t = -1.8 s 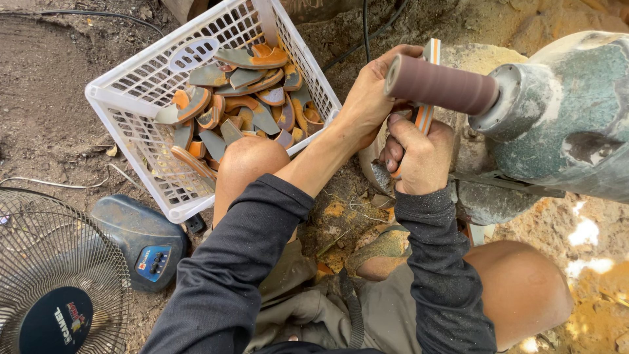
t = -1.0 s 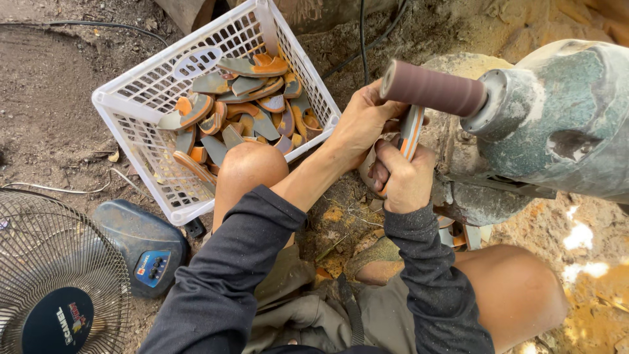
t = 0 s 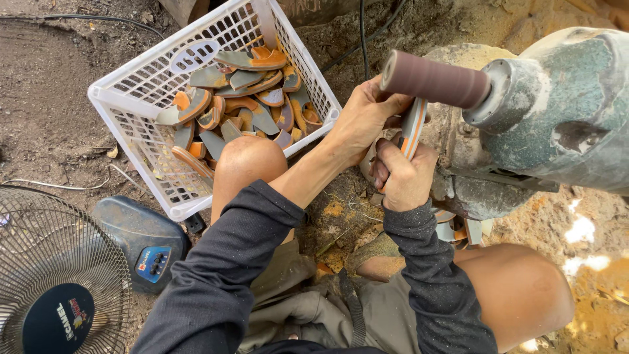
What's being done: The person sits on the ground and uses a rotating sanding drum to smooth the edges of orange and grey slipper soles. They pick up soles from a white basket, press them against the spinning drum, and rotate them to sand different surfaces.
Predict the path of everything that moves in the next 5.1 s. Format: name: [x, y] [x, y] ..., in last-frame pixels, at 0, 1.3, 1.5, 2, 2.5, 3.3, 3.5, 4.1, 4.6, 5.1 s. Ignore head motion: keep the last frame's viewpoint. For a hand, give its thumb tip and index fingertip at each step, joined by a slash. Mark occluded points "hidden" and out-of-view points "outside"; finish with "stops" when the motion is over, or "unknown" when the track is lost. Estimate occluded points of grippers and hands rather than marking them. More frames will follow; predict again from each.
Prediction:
curved grey and orange sole piece: [414, 123] [410, 113] [408, 130] [407, 122] [415, 100] [400, 154] [397, 159] [411, 126] [415, 110] [407, 140]
left hand: [412, 91]/[421, 88] [407, 74]/[413, 56] [407, 91]/[414, 75] [402, 89]/[412, 80] [411, 78]/[420, 57] [398, 119]/[403, 104] [396, 106]/[411, 96] [413, 81]/[420, 83] [423, 58]/[433, 50] [413, 92]/[418, 103]
right hand: [385, 144]/[389, 162] [388, 119]/[386, 124] [383, 138]/[385, 146] [391, 137]/[392, 151] [400, 127]/[402, 133] [400, 152]/[405, 146] [417, 135]/[392, 141] [422, 104]/[406, 109] [433, 86]/[409, 92] [421, 118]/[400, 124]

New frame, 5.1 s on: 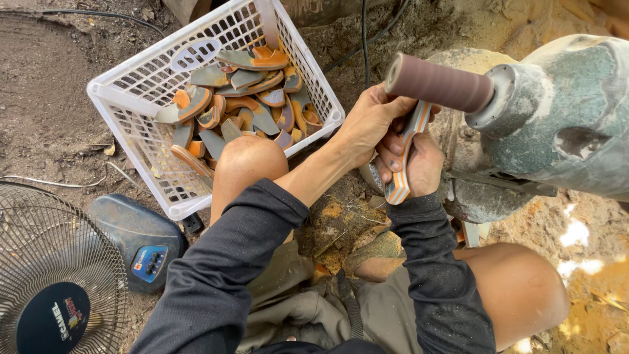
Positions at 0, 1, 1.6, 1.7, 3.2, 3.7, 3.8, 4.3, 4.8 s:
curved grey and orange sole piece: [409, 141] [412, 157] [423, 121] [428, 113] [404, 132] [413, 104] [410, 110] [399, 156] [429, 229]
left hand: [415, 93]/[420, 104] [399, 107]/[423, 96] [415, 78]/[422, 75] [416, 66]/[426, 55] [411, 80]/[421, 66] [421, 50]/[431, 38] [416, 66]/[424, 48] [406, 115]/[417, 98] [268, 73]/[267, 68]
right hand: [422, 120]/[402, 125] [424, 145]/[413, 141] [440, 103]/[423, 105] [442, 98]/[428, 98] [427, 108]/[401, 123] [431, 87]/[404, 89] [432, 93]/[403, 100] [406, 149]/[387, 153] [446, 243]/[432, 219]

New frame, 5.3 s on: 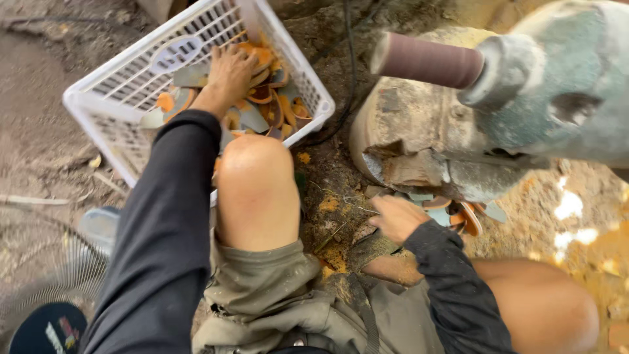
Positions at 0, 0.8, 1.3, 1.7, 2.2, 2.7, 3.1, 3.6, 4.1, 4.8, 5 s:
hooked orange and grey sole piece: [246, 59] [409, 129] [409, 130] [409, 124] [407, 123] [411, 124] [414, 112] [426, 59] [427, 59] [415, 117] [414, 121]
left hand: [245, 73]/[248, 55] [396, 104]/[404, 108] [411, 109]/[425, 102] [411, 95]/[423, 93] [412, 92]/[425, 93] [415, 95]/[426, 90] [407, 75]/[418, 83] [414, 22]/[415, 25] [418, 24]/[413, 25] [409, 79]/[422, 82] [410, 85]/[424, 85]
right hand: [369, 220]/[375, 204] [380, 165]/[378, 130] [375, 144]/[371, 138] [374, 145]/[370, 140] [375, 148]/[372, 141] [380, 153]/[376, 146] [393, 150]/[396, 130] [403, 106]/[399, 99] [403, 108]/[401, 112] [386, 146]/[391, 139] [385, 150]/[388, 140]

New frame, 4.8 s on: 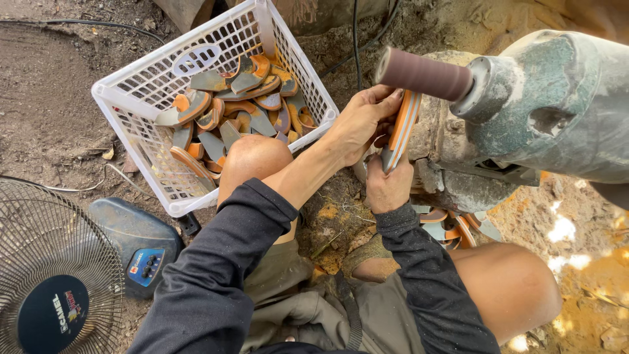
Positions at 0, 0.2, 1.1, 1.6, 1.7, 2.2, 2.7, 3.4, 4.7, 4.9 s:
hooked orange and grey sole piece: [403, 128] [402, 131] [399, 130] [404, 117] [406, 107] [414, 77] [402, 110] [402, 142] [405, 106] [407, 91]
left hand: [400, 93]/[412, 96] [400, 98]/[413, 100] [406, 102]/[411, 99] [401, 80]/[410, 81] [404, 69]/[413, 69] [405, 32]/[416, 38] [399, 74]/[410, 73] [410, 110]/[420, 102] [395, 73]/[409, 63] [398, 53]/[407, 54]
right hand: [376, 154]/[381, 148] [374, 157]/[378, 148] [347, 141]/[352, 124] [369, 140]/[363, 142] [374, 132]/[369, 143] [389, 104]/[385, 108] [372, 130]/[365, 141] [351, 153]/[347, 140] [371, 126]/[365, 125] [376, 113]/[368, 114]

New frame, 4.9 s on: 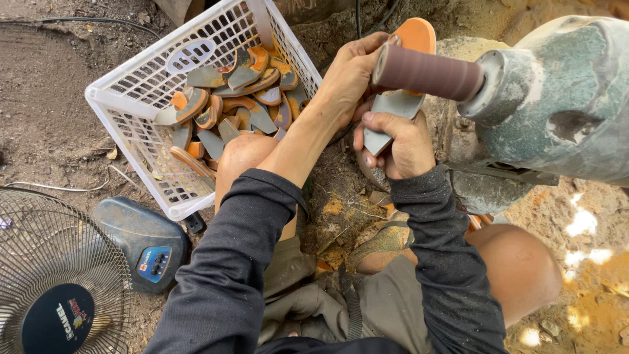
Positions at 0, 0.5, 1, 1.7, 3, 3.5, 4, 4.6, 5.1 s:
hooked orange and grey sole piece: [406, 88] [405, 87] [396, 135] [403, 150] [417, 108] [422, 80] [417, 111] [410, 148] [411, 151]
left hand: [395, 45]/[405, 45] [397, 39]/[407, 49] [392, 90]/[406, 88] [386, 120]/[408, 94] [401, 57]/[409, 44] [410, 23]/[429, 16] [411, 64]/[420, 53] [389, 117]/[409, 91] [400, 119]/[421, 103]
right hand: [372, 115]/[363, 115] [372, 116]/[365, 117] [348, 156]/[345, 151] [422, 168]/[410, 160] [438, 120]/[415, 135] [435, 99]/[419, 102] [439, 123]/[419, 136] [432, 161]/[418, 163] [427, 168]/[417, 172]

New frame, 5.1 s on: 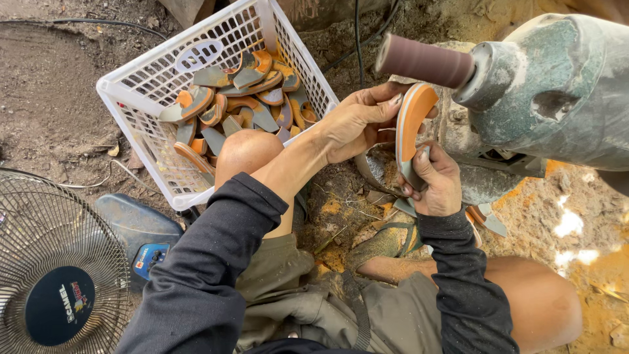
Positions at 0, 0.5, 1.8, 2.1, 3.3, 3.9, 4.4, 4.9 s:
hooked orange and grey sole piece: [409, 135] [405, 131] [417, 86] [409, 115] [395, 137] [398, 127] [399, 120] [397, 129]
left hand: [399, 102]/[418, 89] [402, 93]/[420, 76] [413, 35]/[421, 35] [401, 79]/[411, 67] [391, 94]/[406, 87] [402, 79]/[418, 78] [408, 75]/[418, 81] [405, 81]/[417, 89]
right hand: [424, 151]/[414, 157] [418, 147]/[400, 148] [426, 98]/[403, 110] [422, 130]/[401, 143] [416, 121]/[393, 119] [424, 100]/[393, 119] [428, 89]/[397, 107] [424, 103]/[392, 119]

